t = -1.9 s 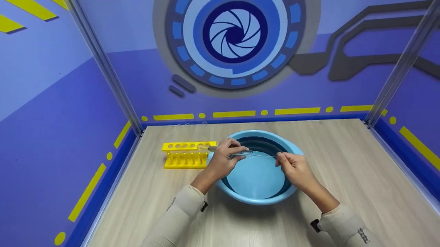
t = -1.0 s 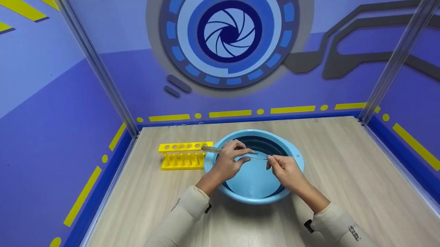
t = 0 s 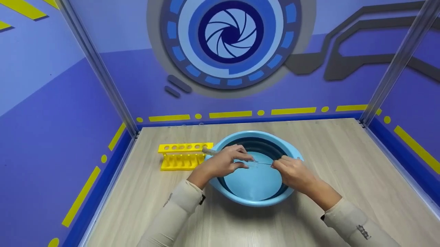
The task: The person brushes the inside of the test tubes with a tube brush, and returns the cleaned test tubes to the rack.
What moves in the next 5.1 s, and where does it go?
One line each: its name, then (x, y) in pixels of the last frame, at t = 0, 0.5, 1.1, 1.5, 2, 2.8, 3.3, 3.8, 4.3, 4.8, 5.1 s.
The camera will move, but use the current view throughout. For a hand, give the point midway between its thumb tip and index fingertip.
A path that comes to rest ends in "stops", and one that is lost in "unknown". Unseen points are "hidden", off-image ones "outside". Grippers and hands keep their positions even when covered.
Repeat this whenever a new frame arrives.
clear glass test tube: (230, 156) (229, 156) (227, 153) (230, 161) (230, 156) (228, 163) (223, 162) (210, 159) (208, 155) stops
wire tube brush with tan bristles: (241, 158) (241, 159) (239, 156) (242, 164) (242, 159) (244, 166) (250, 166) (264, 166) (267, 162) (272, 162) (271, 162)
left hand: (254, 167) (255, 162) (253, 162) (253, 171) (253, 166) (251, 171) (246, 168) (233, 165) (230, 159) stops
right hand: (273, 169) (274, 175) (271, 173) (273, 176) (274, 177) (276, 180) (285, 179) (302, 178) (305, 175) (309, 173) (310, 172)

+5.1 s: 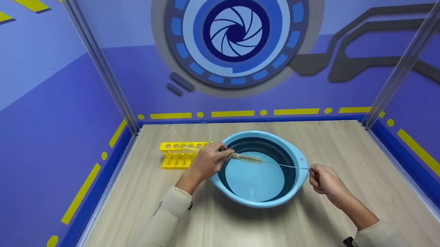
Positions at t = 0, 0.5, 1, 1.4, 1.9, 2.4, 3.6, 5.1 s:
clear glass test tube: (211, 152) (211, 153) (211, 155) (212, 159) (222, 157) (234, 158) (231, 153) (232, 165)
wire tube brush with tan bristles: (274, 163) (274, 163) (274, 165) (272, 168) (260, 165) (247, 162) (242, 157) (246, 169)
left hand: (235, 157) (234, 157) (235, 159) (237, 164) (247, 163) (259, 166) (258, 164) (259, 174)
right hand: (314, 174) (311, 173) (313, 174) (311, 176) (294, 176) (279, 179) (274, 176) (281, 180)

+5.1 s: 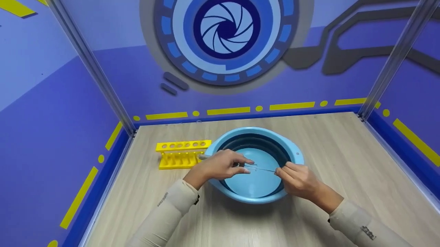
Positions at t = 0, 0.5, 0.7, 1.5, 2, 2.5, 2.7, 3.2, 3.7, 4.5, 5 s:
clear glass test tube: (228, 162) (227, 164) (225, 165) (217, 154) (214, 150) (210, 152) (208, 155) (206, 154) (205, 149) stops
wire tube brush with tan bristles: (241, 165) (245, 169) (246, 169) (252, 163) (260, 160) (266, 162) (270, 162) stops
left hand: (255, 170) (253, 173) (251, 172) (243, 163) (240, 157) (235, 158) (235, 160) (232, 160) (230, 153) (227, 157) (231, 156)
right hand: (277, 175) (280, 179) (281, 179) (287, 173) (297, 174) (304, 174) (308, 170) (310, 172) (308, 172) (311, 175) (311, 177)

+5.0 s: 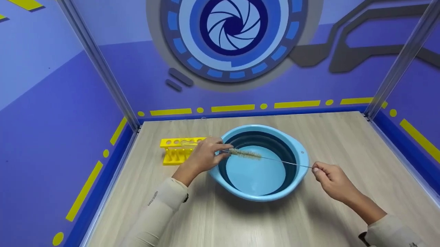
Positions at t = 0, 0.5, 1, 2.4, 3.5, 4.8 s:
clear glass test tube: (209, 148) (215, 149) (216, 149) (227, 148) (228, 149) (227, 159)
wire tube brush with tan bristles: (275, 161) (269, 161) (268, 159) (243, 156) (239, 153) (242, 161)
left hand: (235, 153) (240, 156) (241, 154) (252, 157) (255, 160) (249, 165)
right hand: (315, 176) (307, 168) (307, 167) (276, 171) (274, 167) (281, 164)

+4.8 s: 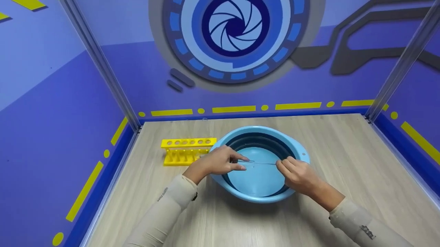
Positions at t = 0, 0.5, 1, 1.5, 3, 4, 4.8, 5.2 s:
clear glass test tube: (228, 160) (222, 159) (218, 156) (215, 149) (214, 155) (221, 155) (233, 157) (235, 159)
wire tube brush with tan bristles: (243, 162) (253, 161) (264, 161) (268, 158) (280, 163) (257, 164) (244, 160) (246, 161)
left hand: (250, 167) (246, 165) (243, 163) (238, 153) (238, 159) (247, 161) (259, 164) (262, 167)
right hand: (282, 166) (291, 164) (302, 165) (306, 168) (316, 172) (292, 177) (281, 175) (285, 172)

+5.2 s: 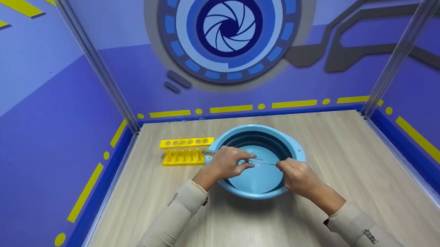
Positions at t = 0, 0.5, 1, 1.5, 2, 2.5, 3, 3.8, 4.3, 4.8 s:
clear glass test tube: (232, 157) (229, 160) (229, 162) (225, 161) (214, 162) (206, 160) (206, 160) (200, 161) (190, 153) (188, 146)
wire tube brush with tan bristles: (242, 159) (239, 161) (240, 162) (245, 161) (257, 162) (271, 161) (273, 159) (276, 163) (266, 170) (266, 170)
left hand: (258, 164) (254, 169) (253, 169) (249, 168) (239, 169) (232, 166) (231, 164) (223, 163) (211, 151) (201, 140)
right hand: (281, 168) (278, 166) (278, 166) (281, 164) (292, 162) (314, 161) (316, 159) (312, 167) (297, 169) (296, 171)

